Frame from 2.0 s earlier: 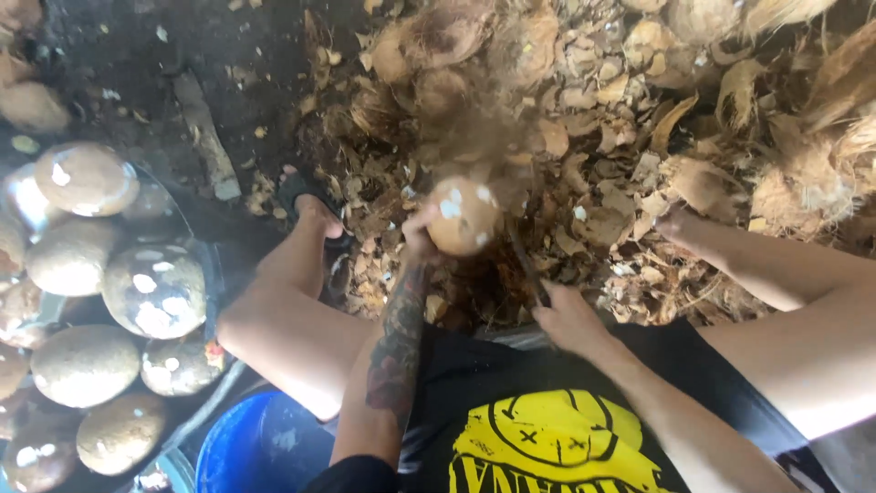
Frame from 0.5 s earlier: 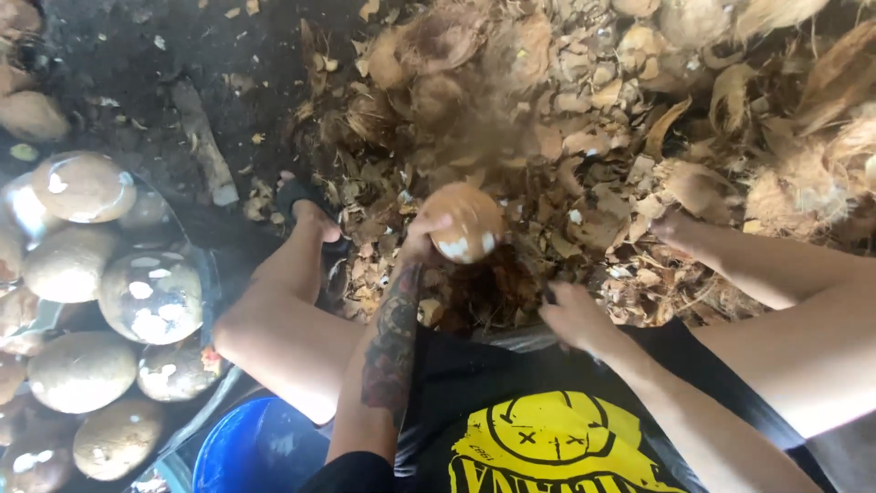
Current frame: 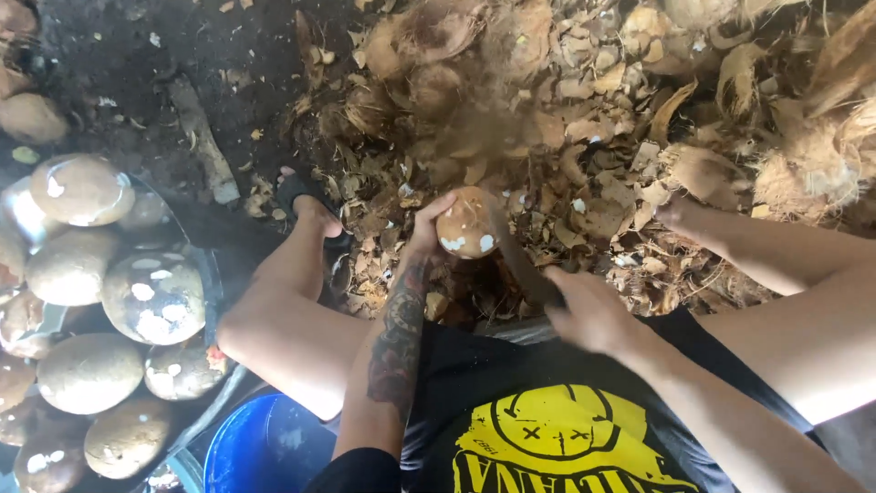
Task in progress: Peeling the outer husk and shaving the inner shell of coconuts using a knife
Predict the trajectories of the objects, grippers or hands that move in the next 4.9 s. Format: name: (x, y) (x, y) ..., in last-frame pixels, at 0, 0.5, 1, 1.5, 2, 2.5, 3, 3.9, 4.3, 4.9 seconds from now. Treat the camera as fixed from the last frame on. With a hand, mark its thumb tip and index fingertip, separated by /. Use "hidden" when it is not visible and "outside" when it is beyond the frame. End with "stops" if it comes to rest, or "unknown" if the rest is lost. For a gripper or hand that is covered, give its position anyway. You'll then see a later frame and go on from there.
curved dark knife: (527, 267) (524, 265) (535, 263) (525, 262) (524, 299) (508, 268) (514, 287) (540, 252) (509, 293) (545, 238)
left hand: (456, 196)/(476, 192) (457, 210)/(471, 176) (458, 215)/(482, 185) (470, 201)/(477, 196) (461, 205)/(476, 200) (459, 199)/(469, 190) (468, 194)/(485, 193) (442, 184)/(480, 187) (438, 190)/(473, 191) (435, 187)/(476, 190)
right hand: (557, 314)/(565, 335) (542, 315)/(543, 302) (551, 325)/(551, 319) (541, 325)/(542, 292) (550, 327)/(552, 298) (548, 320)/(546, 294) (554, 319)/(556, 297) (545, 307)/(544, 294) (532, 322)/(541, 299) (536, 274)/(542, 272)

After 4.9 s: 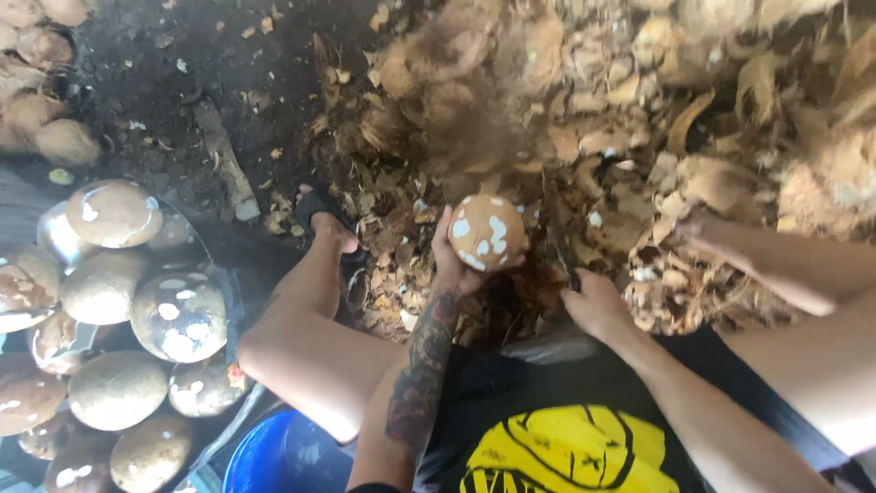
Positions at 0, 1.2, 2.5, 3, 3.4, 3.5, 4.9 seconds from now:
shelled brown coconut with white patches: (487, 231) (435, 192) (64, 358) (83, 349) stops
curved dark knife: (563, 251) hidden hidden (557, 229) (557, 229) (557, 229) (582, 211)
fibrous brown coconut: (390, 126) hidden hidden hidden (381, 116) (403, 106) (444, 197)
left hand: (452, 200)/(494, 202) (379, 175)/(427, 158) (2, 404)/(27, 366) (203, 122)/(218, 115) (387, 136)/(386, 127) (402, 129)/(391, 114) (386, 183)/(424, 172)
right hand: (554, 288)/(560, 285) (408, 233)/(434, 166) (121, 372)/outside (277, 68)/(264, 29) (505, 114)/(502, 121) (530, 135)/(527, 142) (578, 266)/(580, 268)

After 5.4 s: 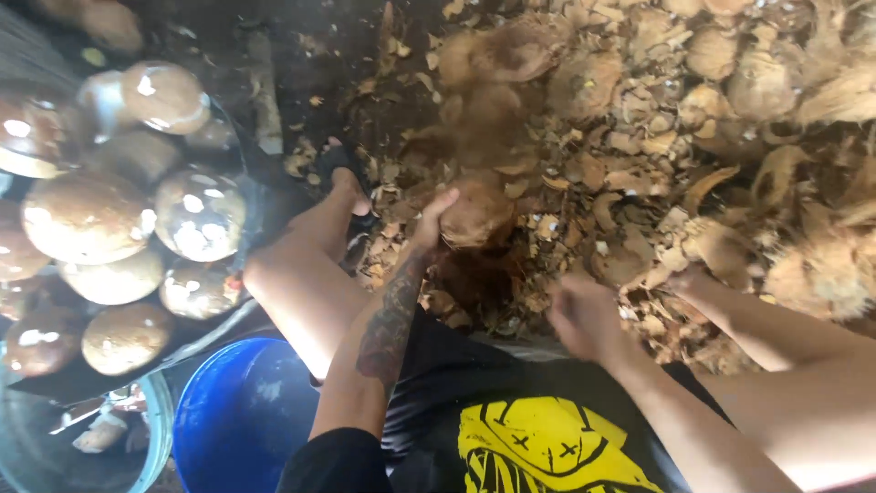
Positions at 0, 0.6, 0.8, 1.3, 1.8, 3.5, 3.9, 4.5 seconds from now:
curved dark knife: (577, 256) (563, 290) (567, 284) (560, 243) hidden hidden hidden hidden
fibrous brown coconut: (476, 214) (498, 213) (494, 206) (507, 226) (523, 254) (525, 241) (521, 241) (516, 215)
bunch of coconut husk fibres: hidden hidden hidden hidden hidden (628, 216) (754, 209) (569, 210)
left hand: (459, 185)/(464, 190) (474, 186)/(491, 187) (468, 168)/(495, 173) (474, 182)/(513, 195) (503, 202)/(526, 213) (512, 237)/(536, 213) (480, 205)/(518, 226) (471, 153)/(518, 132)
right hand: (553, 308)/(560, 308) (551, 337)/(563, 341) (557, 335)/(563, 365) (547, 282)/(563, 272) (554, 199)/(546, 194) (718, 162)/(703, 196) (734, 242)/(685, 234) (494, 194)/(510, 225)

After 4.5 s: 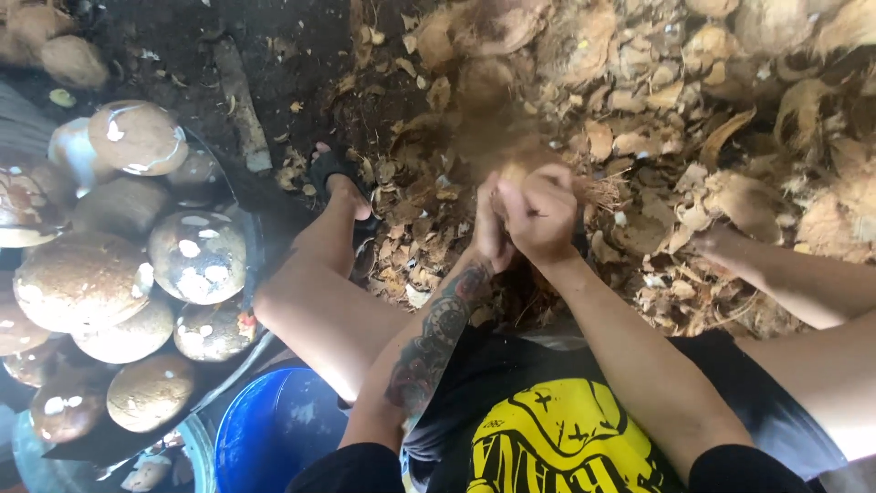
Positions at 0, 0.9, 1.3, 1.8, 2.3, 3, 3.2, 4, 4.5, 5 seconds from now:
curved dark knife: hidden hidden hidden hidden (616, 221) (616, 221) (608, 211) (796, 193) (594, 264) (583, 270)
fibrous brown coconut: (531, 205) (564, 246) (540, 205) (540, 206) (540, 217) (507, 210) (507, 225) (520, 216) stops
bunch of coconut husk fibres: (586, 189) (691, 162) (651, 211) (625, 184) hidden hidden hidden hidden hidden hidden
left hand: (476, 149)/(525, 118) (540, 240)/(588, 186) (521, 161)/(519, 171) (512, 170)/(538, 183) (514, 193)/(550, 184) (486, 171)/(520, 178) (483, 184)/(508, 190) (497, 184)/(519, 187) (501, 186)/(526, 179) (498, 174)/(506, 173)
right hand: (503, 183)/(524, 213) (797, 142)/(671, 170) (568, 235)/(576, 196) (612, 164)/(611, 174) outside (779, 153)/(849, 140) (564, 260)/(592, 253) (652, 306)/(644, 311) (580, 339)/(581, 345) (570, 327)/(579, 313)

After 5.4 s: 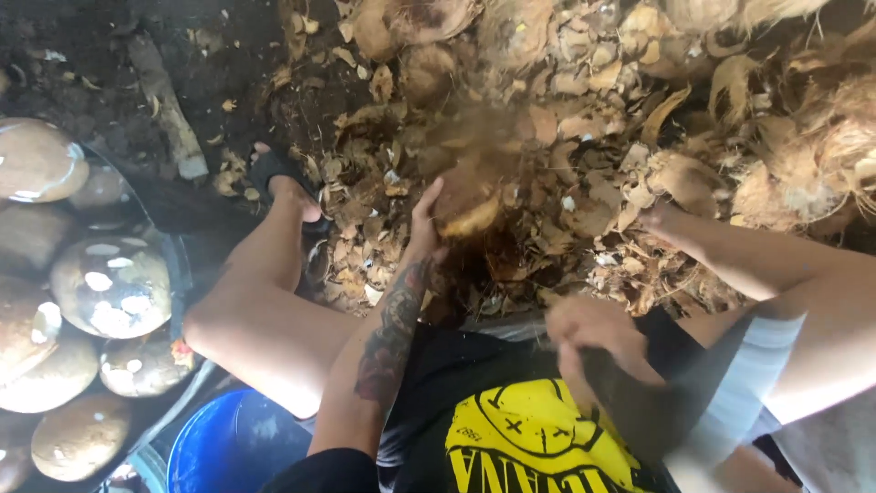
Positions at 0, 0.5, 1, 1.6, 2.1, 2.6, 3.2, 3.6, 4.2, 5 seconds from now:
curved dark knife: (712, 390) (594, 244) (536, 261) (686, 359) outside (665, 256) (693, 248) (538, 273) (535, 267) (586, 264)
left hand: (440, 169)/(463, 171) (444, 179)/(467, 184) (433, 178)/(469, 187) (446, 174)/(475, 183) (444, 190)/(464, 190) (441, 187)/(458, 189) (425, 192)/(463, 187) (454, 196)/(471, 184) (446, 175)/(478, 175) (434, 178)/(463, 167)
right hand: (541, 332)/(547, 329) (558, 317)/(560, 322) (539, 323)/(540, 323) (551, 304)/(540, 292) (598, 337)/(603, 344) (578, 312)/(574, 319) (586, 305)/(584, 308) (533, 317)/(535, 303) (535, 317)/(538, 313) (557, 309)/(556, 317)

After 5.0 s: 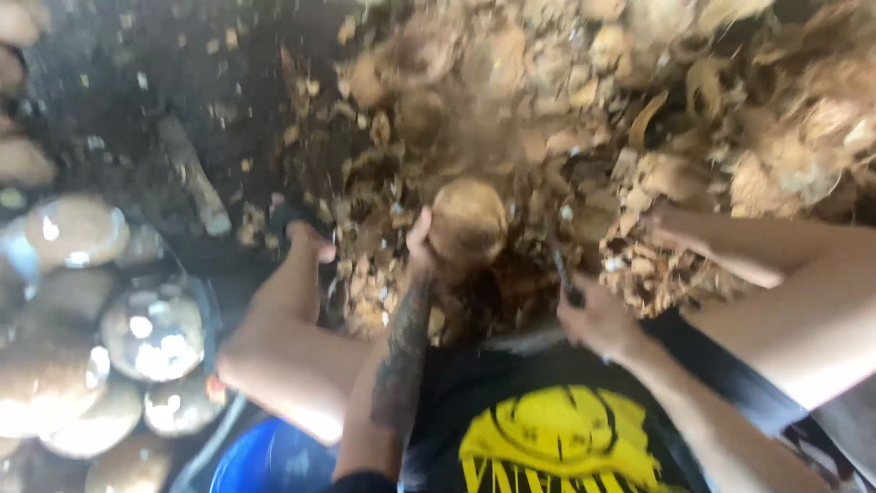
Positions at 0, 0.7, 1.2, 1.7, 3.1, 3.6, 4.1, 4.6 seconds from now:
curved dark knife: (561, 260) (567, 251) (531, 266) (536, 231) (510, 279) (539, 270) (522, 274) (517, 262)
fibrous brown coconut: (467, 222) (472, 233) (474, 237) (479, 230) (463, 248) (467, 252) (481, 230) (470, 232)
left hand: (428, 207)/(455, 194) (437, 202)/(472, 204) (449, 204)/(473, 206) (443, 208)/(472, 204) (458, 213)/(467, 214) (462, 214)/(475, 213) (463, 205)/(483, 206) (464, 217)/(473, 193)
right hand: (561, 316)/(561, 324) (561, 321)/(560, 321) (546, 325)/(546, 333) (512, 310)/(522, 312) (564, 330)/(553, 308) (556, 318)/(545, 301) (546, 319)/(542, 299) (556, 316)/(551, 306)

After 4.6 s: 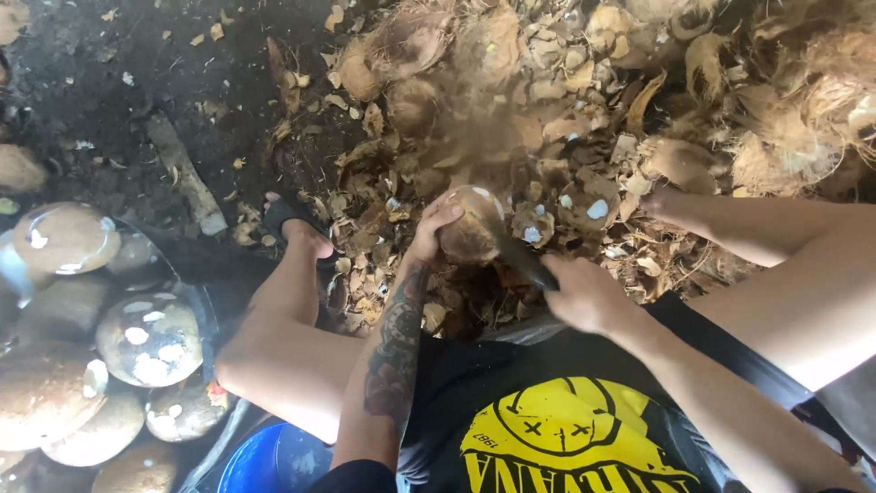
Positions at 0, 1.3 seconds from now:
left hand: (463, 209)/(471, 184) (446, 202)/(467, 191)

